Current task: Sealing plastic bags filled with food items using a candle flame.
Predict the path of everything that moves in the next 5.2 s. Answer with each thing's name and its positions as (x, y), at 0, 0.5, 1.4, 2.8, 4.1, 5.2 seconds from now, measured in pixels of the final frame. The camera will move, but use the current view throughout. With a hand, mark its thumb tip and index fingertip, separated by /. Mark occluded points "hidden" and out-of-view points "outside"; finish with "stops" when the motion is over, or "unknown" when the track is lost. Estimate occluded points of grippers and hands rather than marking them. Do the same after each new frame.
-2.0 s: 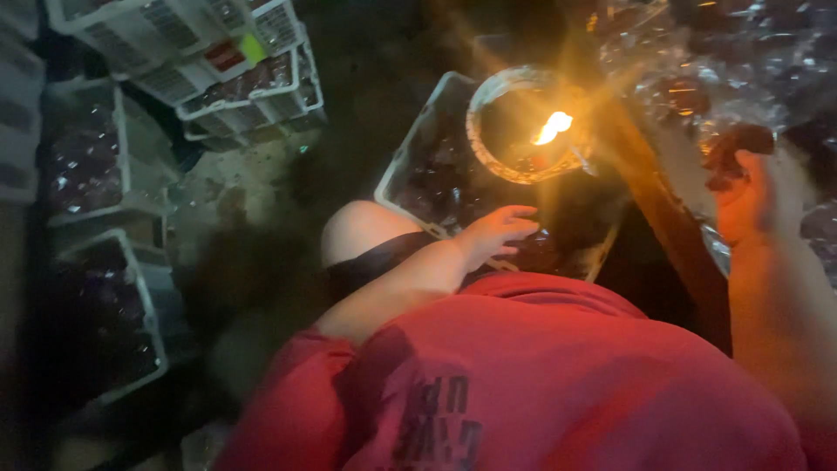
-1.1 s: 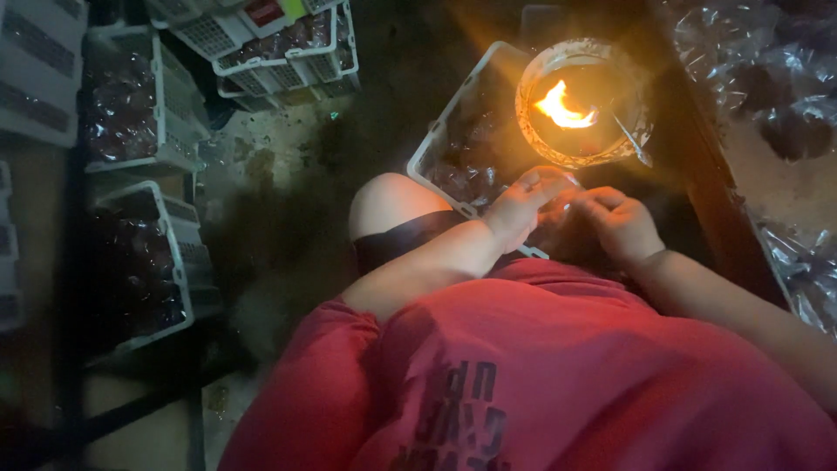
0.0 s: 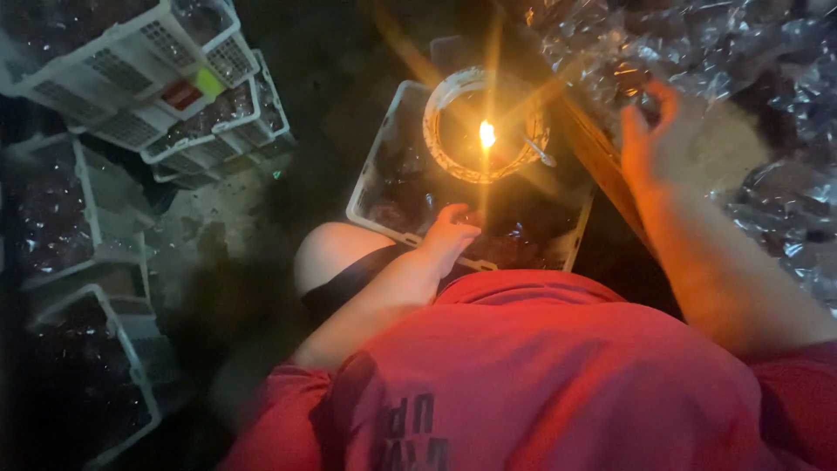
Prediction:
clear bag of brown food: (637, 89) (611, 149) (500, 227) hidden hidden hidden
left hand: (479, 235)/(472, 212) (495, 217)/(502, 207) (452, 186)/(460, 186) (474, 223)/(469, 217) (485, 214)/(488, 222) (506, 219)/(502, 205)
right hand: (609, 123)/(621, 107) (580, 163)/(598, 137) (499, 205)/(501, 206) (689, 177)/(696, 177) (692, 125)/(716, 114) (511, 214)/(514, 187)

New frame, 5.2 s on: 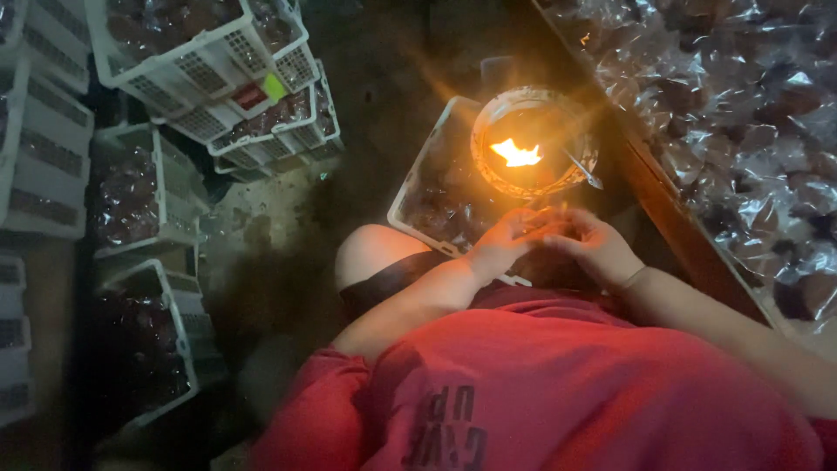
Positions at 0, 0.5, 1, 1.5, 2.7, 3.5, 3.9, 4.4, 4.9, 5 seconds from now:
clear bag of brown food: (549, 249) (531, 245) (542, 226) (526, 245) hidden hidden hidden hidden hidden hidden
clear bag of brown food: hidden hidden hidden hidden (544, 246) (530, 252) (557, 209) (548, 247) hidden hidden
clear bag of brown food: hidden hidden hidden hidden hidden hidden hidden hidden (726, 170) (737, 157)
left hand: (547, 236)/(544, 221) (521, 206)/(518, 206) (532, 234)/(526, 210) (516, 255)/(516, 228) (536, 231)/(536, 217) (523, 213)/(520, 212) (539, 227)/(530, 204) (524, 252)/(540, 235) (533, 252)/(529, 232) (540, 250)/(539, 233)
right hand: (552, 231)/(558, 205) (528, 225)/(533, 222) (550, 190)/(552, 199) (643, 161)/(661, 144) (549, 221)/(552, 214) (530, 231)/(535, 227) (552, 184)/(556, 185) (563, 218)/(569, 210) (713, 184)/(723, 159) (712, 171)/(729, 146)

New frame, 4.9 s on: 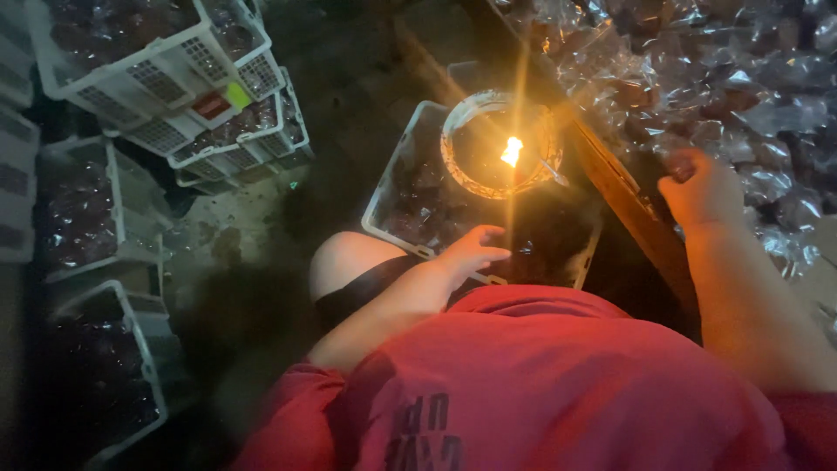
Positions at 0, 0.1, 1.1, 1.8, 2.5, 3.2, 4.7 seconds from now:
clear bag of brown food: (680, 166) (689, 154) (509, 254) (518, 246) hidden hidden hidden
left hand: (508, 253)/(503, 234) (514, 251)/(512, 234) (500, 216)/(496, 216) (507, 242)/(509, 221) (494, 242)/(489, 230) (499, 243)/(496, 231) (511, 240)/(510, 223)
right hand: (669, 181)/(677, 156) (668, 168)/(681, 144) (511, 230)/(516, 226) (518, 213)/(523, 223) (684, 173)/(715, 153) (695, 184)/(707, 149) (687, 158)/(732, 135)

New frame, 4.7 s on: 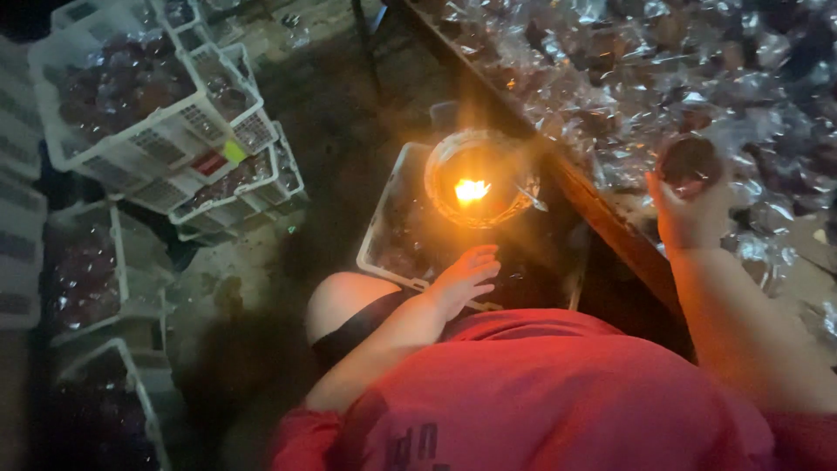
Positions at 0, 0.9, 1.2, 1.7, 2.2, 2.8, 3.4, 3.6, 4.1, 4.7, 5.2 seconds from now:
clear bag of brown food: (689, 166) (504, 270) (496, 264) (508, 243) (497, 264) hidden hidden hidden hidden hidden hidden
small clear plastic bag: hidden hidden hidden hidden hidden hidden (518, 269) (511, 277) (493, 274) (476, 264) hidden
clear bag of brown food: hidden hidden hidden hidden hidden hidden hidden hidden (685, 150) (687, 148) (509, 282)
left hand: (499, 265)/(497, 248) (500, 246)/(498, 247) (479, 234)/(476, 229) (494, 258)/(487, 236) (486, 278)/(484, 252) (499, 271)/(502, 263) (498, 259)/(506, 255) (507, 279)/(508, 270) (488, 275)/(491, 267) (475, 270)/(473, 254) (483, 263)/(488, 255)
right hand: (653, 174)/(691, 150) (497, 245)/(506, 247) (494, 239)/(500, 242) (499, 220)/(505, 230) (597, 191)/(591, 175) (794, 140)/(784, 146) (531, 275)/(536, 281) (518, 279)/(524, 278) (659, 169)/(682, 167) (666, 169)/(691, 155) (496, 269)/(491, 265)

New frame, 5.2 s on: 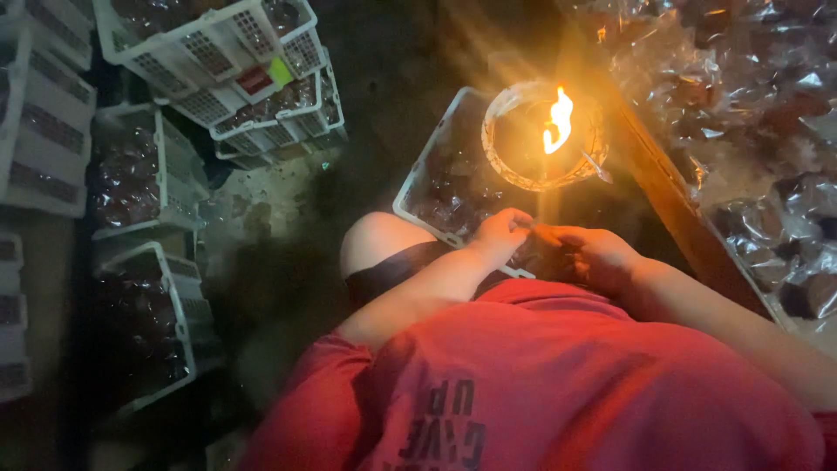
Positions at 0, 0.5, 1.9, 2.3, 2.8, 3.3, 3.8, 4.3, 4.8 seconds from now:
clear bag of brown food: (549, 255) (549, 256) (553, 236) (537, 251) (556, 210) (554, 240) hidden hidden hidden
clear bag of brown food: hidden hidden hidden hidden hidden hidden (714, 169) (565, 240) (561, 222)
left hand: (523, 232)/(530, 225) (535, 240)/(542, 222) (548, 227)/(543, 209) (538, 214)/(535, 217) (531, 207)/(522, 199) (547, 243)/(548, 238) (529, 244)/(525, 228) (552, 253)/(553, 227) (547, 238)/(546, 222)
right hand: (542, 239)/(535, 234) (542, 243)/(542, 230) (560, 214)/(559, 214) (539, 222)/(544, 222) (555, 174)/(557, 188) (558, 236)/(571, 225) (707, 198)/(700, 151) (583, 213)/(576, 217) (570, 226)/(593, 183)

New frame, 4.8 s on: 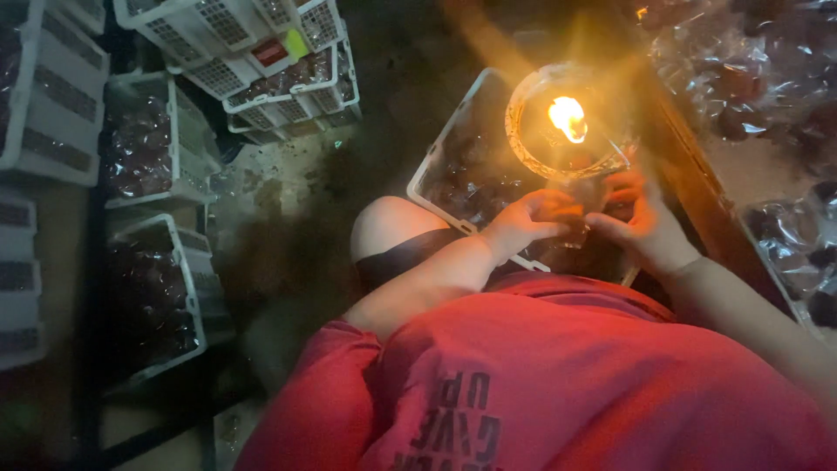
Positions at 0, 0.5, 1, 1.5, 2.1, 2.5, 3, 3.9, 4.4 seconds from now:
clear bag of brown food: (585, 212) (561, 234) (581, 200) (552, 217) hidden hidden hidden hidden hidden
clear bag of brown food: hidden hidden hidden hidden outside (734, 169) (569, 230) (581, 200) (568, 233)
left hand: (568, 228)/(569, 211) (554, 200)/(554, 192) (561, 212)/(554, 187) (559, 234)/(560, 206) (551, 228)/(550, 211) (560, 216)/(565, 204) (567, 224)/(564, 199) (551, 196)/(547, 192) (550, 237)/(567, 217)
right hand: (594, 216)/(622, 172) (571, 214)/(572, 216) (589, 166)/(590, 176) (657, 180)/(664, 167) outside (722, 177)/(735, 147) (580, 213)/(588, 188) (585, 158)/(588, 164) (579, 214)/(582, 208)

